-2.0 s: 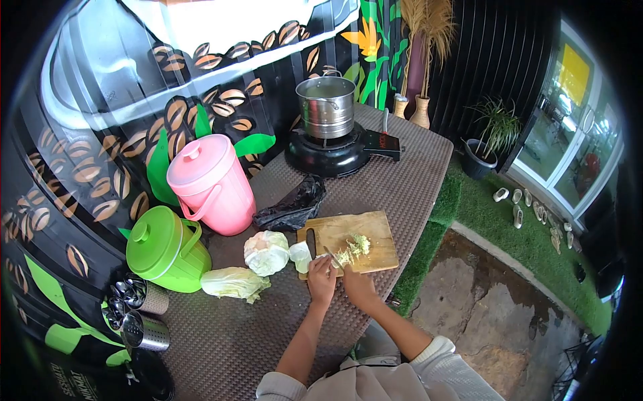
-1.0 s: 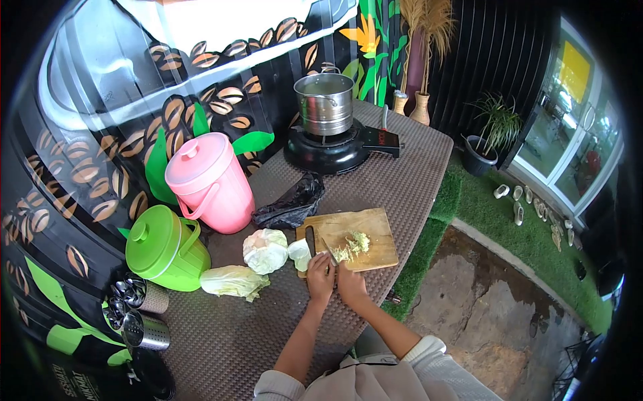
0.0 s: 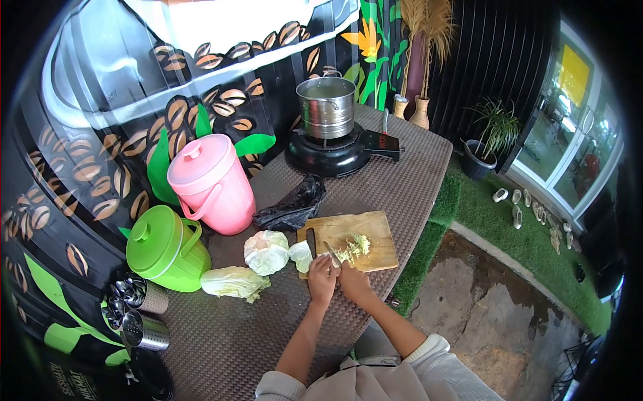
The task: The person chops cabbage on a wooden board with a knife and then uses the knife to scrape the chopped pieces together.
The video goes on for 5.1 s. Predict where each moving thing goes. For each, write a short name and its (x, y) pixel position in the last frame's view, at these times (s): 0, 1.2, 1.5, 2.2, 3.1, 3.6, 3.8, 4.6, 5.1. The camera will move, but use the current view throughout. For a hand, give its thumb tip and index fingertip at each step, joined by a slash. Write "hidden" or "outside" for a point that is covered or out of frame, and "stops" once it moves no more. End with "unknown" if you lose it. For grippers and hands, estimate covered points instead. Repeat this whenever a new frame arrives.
kitchen knife: (334, 255) (331, 253) (334, 258) (332, 252) (349, 256) (353, 258) (360, 258) (361, 260) (375, 241)
left hand: (332, 265)/(331, 258) (333, 265)/(332, 258) (333, 265)/(331, 259) (334, 265)/(333, 260) (338, 266)/(335, 259) (341, 266)/(339, 259) (340, 267)/(338, 260) (335, 262)/(334, 260) (356, 255)/(356, 236)
right hand: (341, 275)/(347, 269) (339, 273)/(344, 268) (339, 279)/(345, 274) (339, 270)/(344, 265) (351, 274)/(358, 273) (360, 272)/(366, 270) (367, 271)/(373, 269) (367, 273)/(375, 268) (385, 253)/(383, 264)

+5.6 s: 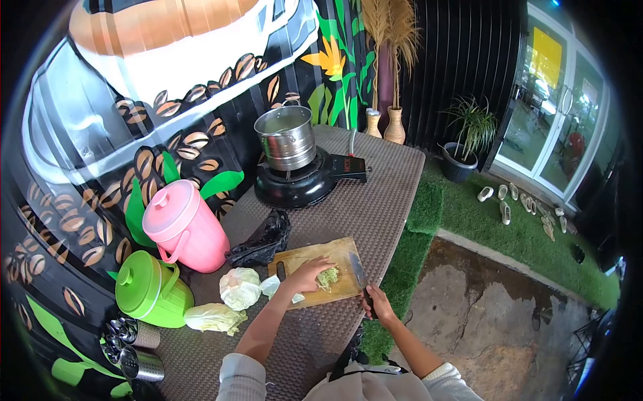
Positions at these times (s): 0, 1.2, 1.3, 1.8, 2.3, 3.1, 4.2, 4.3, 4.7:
kitchen knife: (360, 276) (354, 284) (354, 283) (353, 284) (345, 280) (342, 275) (339, 275) (339, 271) (337, 270)
left hand: (320, 287)/(336, 264) (334, 290)/(338, 279) (337, 292)/(337, 285) (334, 277)/(331, 268) (334, 283)/(330, 264) (332, 275)/(330, 270) stops
right hand: (369, 286)/(364, 296) (362, 295)/(360, 304) (362, 296)/(360, 304) (361, 297)/(359, 306) (350, 296)/(358, 292) (346, 293)/(353, 289) (343, 296)/(349, 292) stops

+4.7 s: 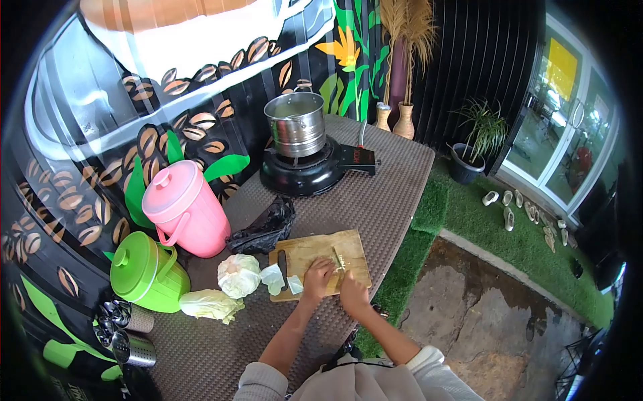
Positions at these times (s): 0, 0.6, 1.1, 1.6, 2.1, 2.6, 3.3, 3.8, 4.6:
right hand: (344, 290)/(350, 282) (344, 284)/(349, 268) (342, 286)/(347, 279) (339, 289)/(346, 282) (340, 290)/(347, 282) (340, 293)/(345, 287) stops

